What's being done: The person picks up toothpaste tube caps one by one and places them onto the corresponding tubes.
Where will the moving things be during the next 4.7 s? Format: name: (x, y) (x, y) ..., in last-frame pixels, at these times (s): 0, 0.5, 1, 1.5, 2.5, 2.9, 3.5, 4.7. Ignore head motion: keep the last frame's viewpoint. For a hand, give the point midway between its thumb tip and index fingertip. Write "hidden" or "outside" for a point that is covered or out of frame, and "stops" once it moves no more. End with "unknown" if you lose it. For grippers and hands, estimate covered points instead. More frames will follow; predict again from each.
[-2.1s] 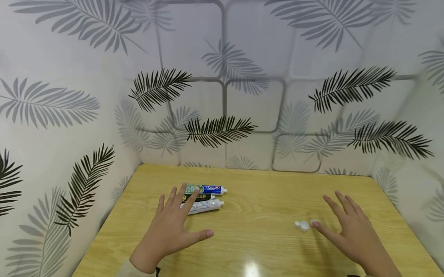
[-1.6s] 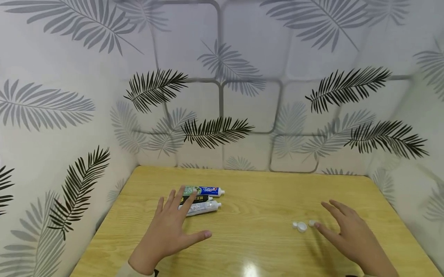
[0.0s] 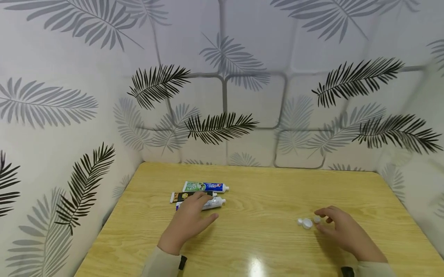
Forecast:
white toothpaste tube: (206, 204) (207, 204) (209, 204) (208, 210) (211, 210) (217, 211) (234, 216) (248, 221)
small white cap: (317, 219) (317, 219) (318, 223) (320, 223) (311, 217) (303, 214) (285, 216) (274, 221)
left hand: (218, 201) (215, 197) (212, 198) (211, 202) (215, 206) (221, 206) (238, 210) (252, 216)
right hand: (308, 214) (307, 215) (308, 218) (310, 218) (302, 211) (295, 209) (282, 211) (271, 216)

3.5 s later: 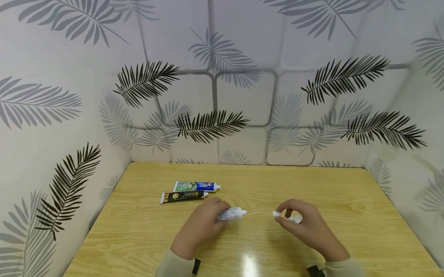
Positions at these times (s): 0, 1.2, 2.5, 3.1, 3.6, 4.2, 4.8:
white toothpaste tube: (225, 215) (239, 220) (241, 223) stops
small white cap: (276, 214) (265, 220) (264, 223) stops
left hand: (229, 209) (243, 215) stops
right hand: (273, 209) (262, 215) (260, 217) (259, 215) (260, 217) stops

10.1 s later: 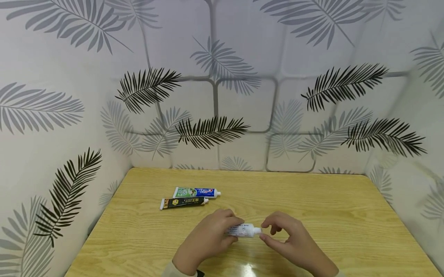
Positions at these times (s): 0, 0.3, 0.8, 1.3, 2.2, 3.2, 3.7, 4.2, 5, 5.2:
small white cap: (258, 231) (258, 232) (259, 233) (258, 233) (259, 233) (259, 235) (259, 236) (260, 238) stops

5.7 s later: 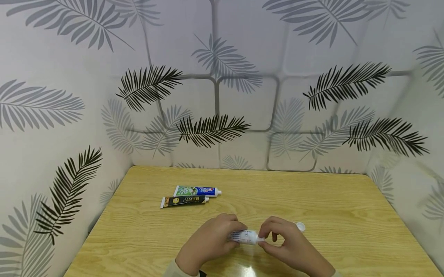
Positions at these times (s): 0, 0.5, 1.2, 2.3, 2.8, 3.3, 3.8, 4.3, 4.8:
white toothpaste tube: (239, 236) (239, 236) (239, 236) (234, 238) (232, 239) (231, 239) (229, 240) (226, 239) (220, 240)
small white cap: (262, 240) (261, 240) (261, 240) (255, 238) (253, 238) (250, 240) stops
left hand: (243, 229) (243, 230) (243, 230) (238, 231) (235, 232) (232, 232) (230, 231) (228, 226) (217, 207)
right hand: (257, 233) (257, 233) (257, 232) (259, 227) (260, 222) (263, 216) (264, 216) (277, 210) (289, 205)

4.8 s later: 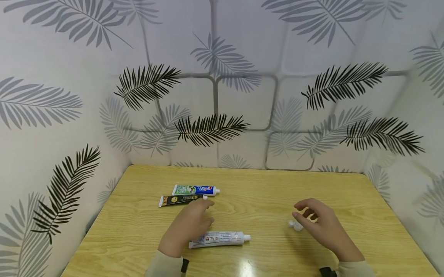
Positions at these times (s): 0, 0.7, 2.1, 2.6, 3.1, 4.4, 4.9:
black toothpaste tube: (182, 199) (182, 199) (187, 202) (186, 211) (186, 212) (201, 207) (208, 207)
large white cap: (298, 226) (298, 226) (297, 225) (297, 226) (296, 224) (288, 217) (276, 206)
left hand: (216, 206) (194, 199) (192, 198) (194, 206) (194, 208) (211, 201) (218, 203)
right hand: (287, 204) (288, 214) (289, 221) (289, 222) (286, 215) (280, 211) (267, 199)

